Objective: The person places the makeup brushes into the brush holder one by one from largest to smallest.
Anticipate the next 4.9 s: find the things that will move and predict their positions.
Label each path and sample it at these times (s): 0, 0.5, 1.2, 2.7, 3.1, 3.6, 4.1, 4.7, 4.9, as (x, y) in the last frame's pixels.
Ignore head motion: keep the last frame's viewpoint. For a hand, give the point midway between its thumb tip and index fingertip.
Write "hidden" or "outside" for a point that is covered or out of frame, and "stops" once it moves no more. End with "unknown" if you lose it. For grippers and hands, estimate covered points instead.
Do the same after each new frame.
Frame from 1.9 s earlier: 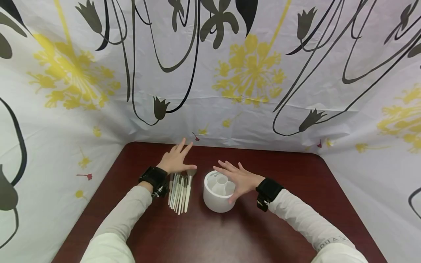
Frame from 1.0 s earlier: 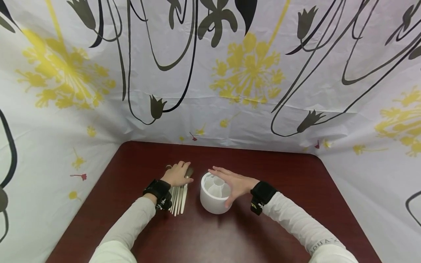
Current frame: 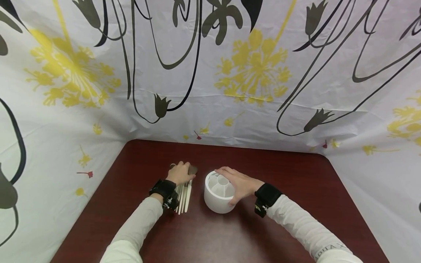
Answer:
large fluffy powder brush: (189, 188) (189, 188) (193, 188) (196, 184) (196, 180) (194, 176) (197, 170) (202, 160) (204, 158)
left hand: (194, 173) (196, 177) (198, 179) (201, 174) (200, 171) (199, 168) (201, 165) (205, 152) (207, 153)

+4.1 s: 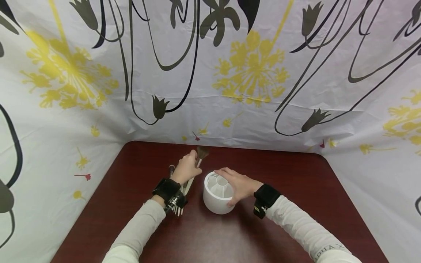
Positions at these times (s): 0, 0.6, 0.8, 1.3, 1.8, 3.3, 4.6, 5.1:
large fluffy powder brush: (195, 171) (201, 160) (203, 159) (205, 154) (207, 156) (210, 171) (213, 168) (213, 168)
left hand: (200, 165) (203, 153) (206, 153) (205, 145) (210, 148) (214, 169) (209, 175) (186, 163)

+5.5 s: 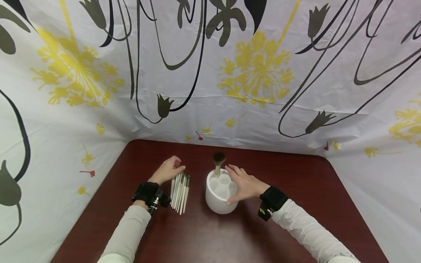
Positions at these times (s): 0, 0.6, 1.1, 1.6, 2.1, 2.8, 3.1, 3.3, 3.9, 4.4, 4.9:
medium angled makeup brush: (173, 186) (173, 186) (173, 186) (173, 186) (173, 186) (173, 186) (174, 178) (173, 178) (171, 176) (172, 173) (177, 168)
left hand: (184, 166) (178, 169) (173, 174) (174, 175) (174, 176) (173, 178) (174, 178) (174, 178) (173, 177) (173, 172) (178, 167)

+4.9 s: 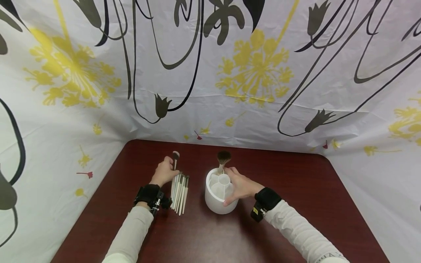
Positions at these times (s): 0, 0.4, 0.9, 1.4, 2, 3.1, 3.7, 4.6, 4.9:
medium angled makeup brush: (174, 172) (184, 165) (198, 159) (204, 159) (210, 161) (208, 165) (209, 168) (213, 176) (212, 176)
left hand: (177, 168) (187, 159) (200, 154) (206, 153) (212, 156) (209, 163) (209, 163) (213, 171) (213, 170)

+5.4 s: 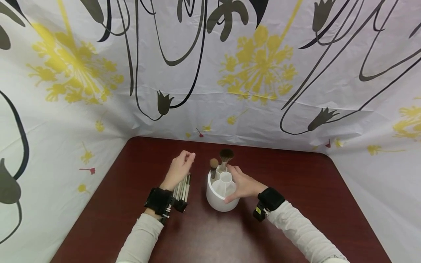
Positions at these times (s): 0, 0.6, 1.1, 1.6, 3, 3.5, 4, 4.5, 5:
left hand: (196, 157) (188, 155) (186, 158) (187, 164) (193, 179) (194, 181) (196, 184) stops

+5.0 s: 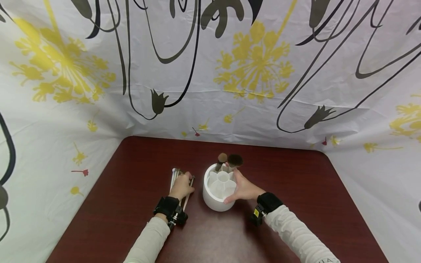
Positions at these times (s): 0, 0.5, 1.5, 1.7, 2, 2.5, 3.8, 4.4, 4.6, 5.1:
small slim makeup brush: (189, 193) (189, 190) (191, 183) (191, 182) (192, 177) (196, 172) (207, 164) (208, 168) (208, 170) (208, 172)
left hand: (194, 185) (195, 182) (197, 173) (198, 172) (198, 168) (201, 160) (209, 158) (209, 163) (209, 165) (209, 168)

